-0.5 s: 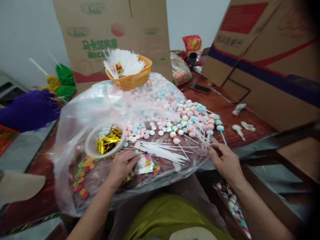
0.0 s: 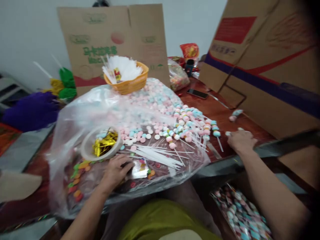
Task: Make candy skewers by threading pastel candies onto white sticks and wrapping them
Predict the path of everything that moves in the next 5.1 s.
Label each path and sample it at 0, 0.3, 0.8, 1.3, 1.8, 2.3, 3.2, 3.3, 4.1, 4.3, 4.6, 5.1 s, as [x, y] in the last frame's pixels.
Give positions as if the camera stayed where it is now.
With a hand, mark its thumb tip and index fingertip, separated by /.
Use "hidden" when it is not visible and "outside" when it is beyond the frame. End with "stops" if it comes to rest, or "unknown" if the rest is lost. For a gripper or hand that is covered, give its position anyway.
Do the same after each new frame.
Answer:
stack of clear printed wrappers: [139, 169] [126, 171] [131, 173] [122, 171] stops
clear printed candy wrapper: hidden hidden [143, 170] [145, 165] [131, 165] [133, 170] [142, 177] [142, 175] [139, 178] [137, 181] [141, 177] [139, 175]
pastel candy skewer: [170, 141] [170, 141] [170, 141] [170, 141] [181, 145] [172, 160] [166, 171] [166, 169] [159, 170] [160, 172] [157, 174] [154, 173]
left hand: [133, 164]/[134, 165] [124, 156]/[127, 157] [145, 174]/[143, 170] [135, 171]/[138, 176] [117, 173]/[121, 177] [120, 175]/[122, 180] [133, 175]/[133, 177] [133, 175]/[134, 173] [141, 208]/[141, 189] [140, 212]/[138, 193] [150, 196]/[145, 182] [135, 186]/[135, 179]

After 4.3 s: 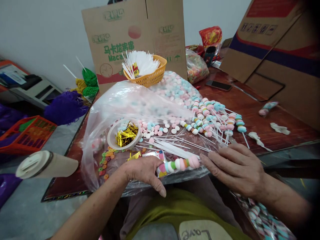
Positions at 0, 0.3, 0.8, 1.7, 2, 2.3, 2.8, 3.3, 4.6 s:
clear printed candy wrapper: [162, 170] [164, 167] [160, 166] [164, 172] [171, 165] [159, 167] [162, 163] [164, 167] [161, 170]
pastel candy skewer: [180, 165] [176, 167] [173, 166] [174, 172] [177, 165] [172, 166] [172, 163] [174, 166] [172, 170]
left hand: [167, 197]/[162, 181] [174, 185]/[167, 172] [157, 174]/[157, 169] [173, 197]/[172, 177] [175, 169]/[173, 161] [159, 187]/[160, 171] [165, 169]/[159, 166] [173, 195]/[175, 166] [160, 186]/[160, 176]
right hand: [212, 166]/[201, 165] [201, 168]/[191, 169] [194, 167]/[192, 171] [196, 169]/[190, 173] [194, 168]/[187, 170] [198, 167]/[194, 172] [195, 164]/[189, 166] [194, 166]/[187, 164] [198, 171]/[189, 170]

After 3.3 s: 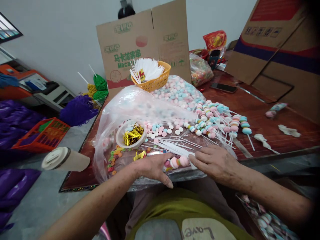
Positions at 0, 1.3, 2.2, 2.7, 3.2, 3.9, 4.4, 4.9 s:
clear printed candy wrapper: [167, 164] [164, 166] [167, 164] [172, 169] [160, 160] [159, 159] [163, 161] [160, 157]
pastel candy skewer: [177, 163] [175, 166] [176, 166] [176, 169] [174, 159] [176, 155] [177, 160] [179, 156]
left hand: [175, 189]/[177, 164] [163, 180]/[163, 172] [168, 169]/[168, 164] [178, 185]/[182, 168] [154, 178]/[159, 160] [162, 177]/[157, 158] [163, 169]/[161, 156] [160, 168]/[159, 146]
right hand: [195, 163]/[189, 162] [198, 168]/[190, 166] [198, 171]/[192, 170] [189, 172]/[186, 173] [189, 160]/[190, 165] [196, 158]/[191, 160] [201, 161]/[192, 161] [197, 162]/[193, 163]

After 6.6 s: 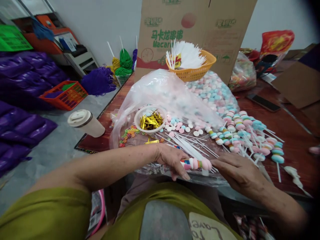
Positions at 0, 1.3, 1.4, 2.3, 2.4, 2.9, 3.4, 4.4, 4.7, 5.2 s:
clear printed candy wrapper: [185, 164] [185, 155] [186, 155] [183, 156] [185, 157] [190, 157] [191, 158] [180, 150] [178, 147] [181, 149]
pastel candy skewer: [195, 164] [202, 147] [202, 147] [202, 147] [202, 147] [202, 147] [202, 147] [202, 147] [203, 146] [213, 153]
left hand: [190, 185]/[190, 174] [177, 153]/[173, 154] [177, 152]/[171, 155] [179, 151]/[177, 148] [179, 152]/[175, 157] [181, 150]/[179, 151] [185, 157]/[179, 158] [175, 154]/[172, 159] [166, 153]/[172, 150] [169, 150]/[175, 149]
right hand: [221, 167]/[211, 166] [199, 152]/[199, 154] [199, 152]/[198, 153] [193, 153]/[188, 160] [197, 152]/[190, 160] [191, 159]/[190, 169] [209, 147]/[195, 163] [212, 156]/[208, 154] [227, 158]/[221, 156] [256, 172]/[246, 162]

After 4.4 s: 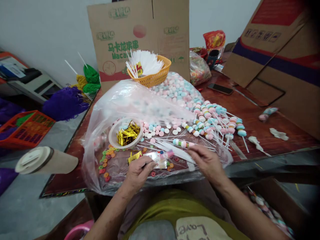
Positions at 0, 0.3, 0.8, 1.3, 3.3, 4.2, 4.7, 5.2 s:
clear printed candy wrapper: [159, 157] [155, 155] [157, 157] [160, 155] [171, 168] [171, 163] [173, 162] [172, 164]
pastel candy skewer: [183, 144] [184, 143] [188, 150] [191, 146] hidden [178, 161] [178, 163] [176, 163]
left hand: [154, 163]/[154, 169] [145, 166]/[151, 161] [146, 163]/[152, 159] [148, 162]/[151, 166] [161, 164]/[162, 161] [173, 174]/[164, 160] [176, 169]/[171, 164] [181, 182]/[180, 166]
right hand: [189, 152]/[186, 151] [205, 147]/[200, 147] [223, 157]/[212, 151] [221, 155]/[216, 148] unknown

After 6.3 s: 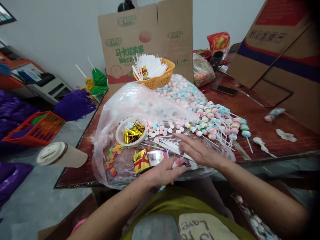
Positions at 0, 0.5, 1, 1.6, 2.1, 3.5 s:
clear printed candy wrapper: [179, 163] [166, 178] [172, 161] [161, 181] hidden [148, 177]
pastel candy skewer: [178, 164] [165, 180] [171, 164] [158, 188] hidden [148, 182]
left hand: [186, 168]/[183, 172] [176, 167]/[172, 176] [170, 158]/[170, 161] [169, 176]/[169, 184] [161, 188]/[161, 187] [152, 167]/[154, 171]
right hand: [181, 145]/[173, 140] [175, 153]/[168, 146] [169, 163]/[173, 166] [174, 157]/[174, 163] [170, 188]/[172, 194] [151, 163]/[155, 169]

